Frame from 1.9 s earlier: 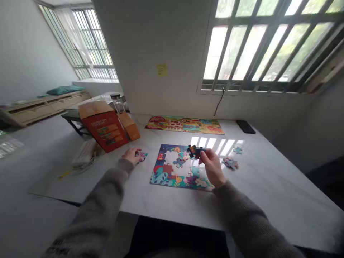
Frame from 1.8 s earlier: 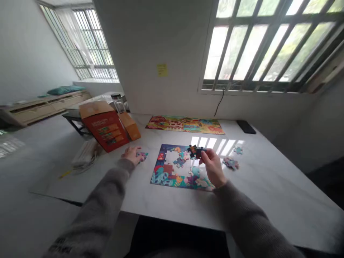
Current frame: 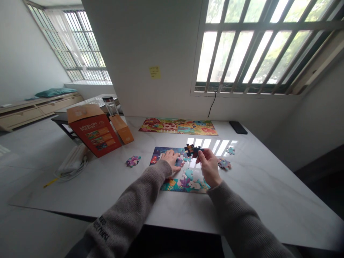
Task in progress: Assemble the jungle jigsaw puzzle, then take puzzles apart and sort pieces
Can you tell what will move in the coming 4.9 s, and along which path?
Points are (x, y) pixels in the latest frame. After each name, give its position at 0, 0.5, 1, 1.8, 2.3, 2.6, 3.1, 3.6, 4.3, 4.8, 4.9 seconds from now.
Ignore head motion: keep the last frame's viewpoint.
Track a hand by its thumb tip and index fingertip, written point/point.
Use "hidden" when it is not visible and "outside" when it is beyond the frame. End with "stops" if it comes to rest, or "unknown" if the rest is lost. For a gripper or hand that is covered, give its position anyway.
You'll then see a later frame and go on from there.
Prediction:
dark jigsaw piece with orange animal: (190, 149) (190, 148) (190, 149) (190, 148) (189, 149) (185, 152) (180, 154) (179, 156) (180, 157) (184, 161) (184, 160)
navy jigsaw piece with orange edge: (196, 153) (196, 152) (196, 152) (196, 152) (196, 153) (192, 155) (188, 157) (210, 154) stops
blue jigsaw piece with coral patches: (178, 162) (179, 163) (180, 162) (180, 162) (176, 160) (144, 150) (141, 154) stops
left hand: (181, 167)/(180, 156) (179, 169)/(178, 159) (183, 167)/(179, 158) (179, 170)/(181, 159) (173, 159)/(177, 155) (144, 150)/(145, 148) (172, 152)/(172, 152) (179, 155)/(176, 156) (180, 157)/(176, 159) (172, 153)/(174, 155) (170, 153)/(173, 153)
right hand: (199, 151)/(200, 153) (199, 150)/(199, 153) (199, 150)/(199, 153) (199, 150)/(199, 153) (199, 151)/(199, 153) (194, 153)/(195, 155) (190, 156)/(191, 158) (213, 150)/(212, 149) (185, 164)/(182, 157) (186, 166)/(184, 163) (186, 164)/(184, 162)

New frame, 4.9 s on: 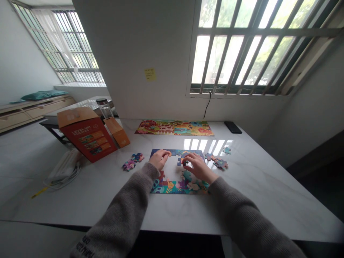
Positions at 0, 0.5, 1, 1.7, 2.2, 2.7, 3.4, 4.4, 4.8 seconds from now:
navy jigsaw piece with orange edge: (209, 157) (209, 157) (209, 157) (209, 157) (209, 157) (208, 155) (183, 158) (177, 157) (176, 163)
left hand: (168, 155)/(171, 155) (172, 160)/(176, 157) (174, 162)/(176, 158) (177, 164)/(180, 159) (174, 162)/(177, 156) (172, 161)/(175, 157) (178, 156)/(178, 159) (175, 155)/(172, 158) (176, 158)/(172, 162)
right hand: (184, 166)/(182, 164) (179, 163)/(176, 160) (180, 162)/(177, 160) (184, 162)/(179, 163) (208, 155)/(205, 149) (210, 159)/(206, 152) (190, 163)/(184, 153) (183, 166)/(180, 162) (181, 169)/(178, 163)

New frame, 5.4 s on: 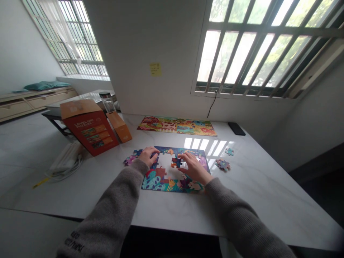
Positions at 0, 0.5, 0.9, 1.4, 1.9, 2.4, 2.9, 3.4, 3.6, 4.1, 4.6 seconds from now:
navy jigsaw piece with orange edge: (176, 163) (176, 163) (171, 164) (170, 164) (162, 165) (162, 165) (162, 164) (162, 164) (163, 163) (162, 163) (171, 168)
left hand: (157, 155)/(160, 154) (160, 158)/(162, 157) (159, 160)/(161, 158) (159, 161)/(161, 159) (157, 159)/(159, 158) (159, 164)/(160, 161) (154, 156)/(158, 156) (157, 167)/(157, 163) stops
right hand: (180, 168)/(178, 158) (179, 168)/(178, 158) (173, 170)/(171, 163) (173, 169)/(171, 163) (165, 168)/(162, 162) (167, 166)/(162, 163) (166, 167)/(160, 163) (162, 167)/(164, 159) (162, 167)/(166, 159) (167, 159)/(166, 157) (176, 164)/(174, 164)

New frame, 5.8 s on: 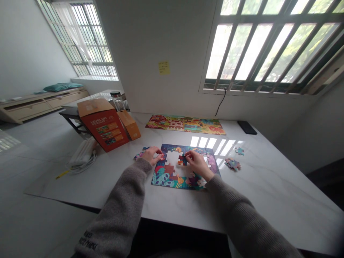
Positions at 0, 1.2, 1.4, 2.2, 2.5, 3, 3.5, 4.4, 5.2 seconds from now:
pink and purple jigsaw piece: (138, 156) (138, 156) (138, 156) (138, 156) (138, 156) (141, 155) (174, 162) (187, 164) (209, 155)
left hand: (161, 155)/(162, 156) (172, 164)/(173, 165) (173, 165)/(175, 166) (160, 152)/(163, 153) (142, 151)/(142, 149) (144, 157)/(143, 149) (174, 165)/(176, 157) (179, 169)/(182, 163) (202, 158)/(202, 156)
right hand: (187, 157)/(185, 157) (191, 164)/(188, 165) (187, 170)/(183, 168) (188, 169)/(184, 164) (188, 169)/(185, 165) (188, 169)/(184, 165) (187, 162)/(184, 156) (198, 157)/(196, 154) (213, 166)/(210, 153)

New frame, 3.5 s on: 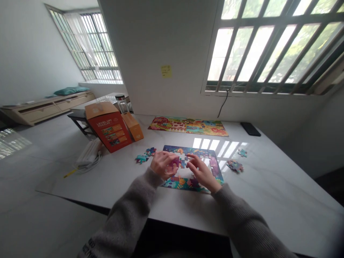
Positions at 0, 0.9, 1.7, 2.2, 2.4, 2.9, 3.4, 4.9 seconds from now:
pink and purple jigsaw piece: (175, 163) (188, 165) (211, 156) (215, 159) (212, 158) (208, 158) (212, 159) (207, 158)
left hand: (175, 166)/(178, 158) (180, 170)/(183, 164) (203, 160)/(203, 158) (198, 156)/(203, 153) (194, 157)/(199, 157) (197, 161)/(202, 158) (201, 164)/(205, 160) (150, 155)/(150, 150)
right hand: (188, 163)/(186, 158) (199, 158)/(197, 156) (215, 168)/(211, 155) (211, 162)/(209, 158) (209, 160)/(206, 158) (209, 161)/(205, 160) (216, 158)/(209, 157) (212, 163)/(207, 163)

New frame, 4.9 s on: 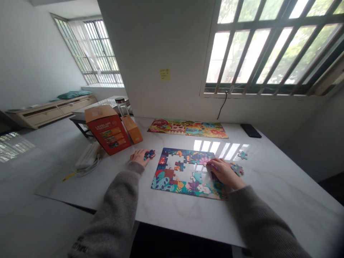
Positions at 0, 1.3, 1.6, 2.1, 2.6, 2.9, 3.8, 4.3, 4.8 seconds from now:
blue jigsaw piece with coral patches: (149, 154) (189, 164) (189, 164) (185, 166) (186, 165) (184, 167) (192, 168) (181, 175) (181, 169)
left hand: (149, 158)/(149, 152) (181, 167)/(185, 165) (183, 168)/(184, 167) (180, 163)/(180, 162) (177, 159)/(178, 158) (182, 166)/(183, 160) (172, 164)/(178, 163) (169, 166)/(173, 167) (174, 165)/(175, 166)
right hand: (211, 166)/(206, 165) (192, 165)/(189, 156) (193, 164)/(193, 161) (191, 167)/(193, 168) (190, 167)/(193, 168) (190, 168)/(190, 169) (195, 173)/(193, 163) (183, 179)/(180, 170) (183, 177)/(181, 166)

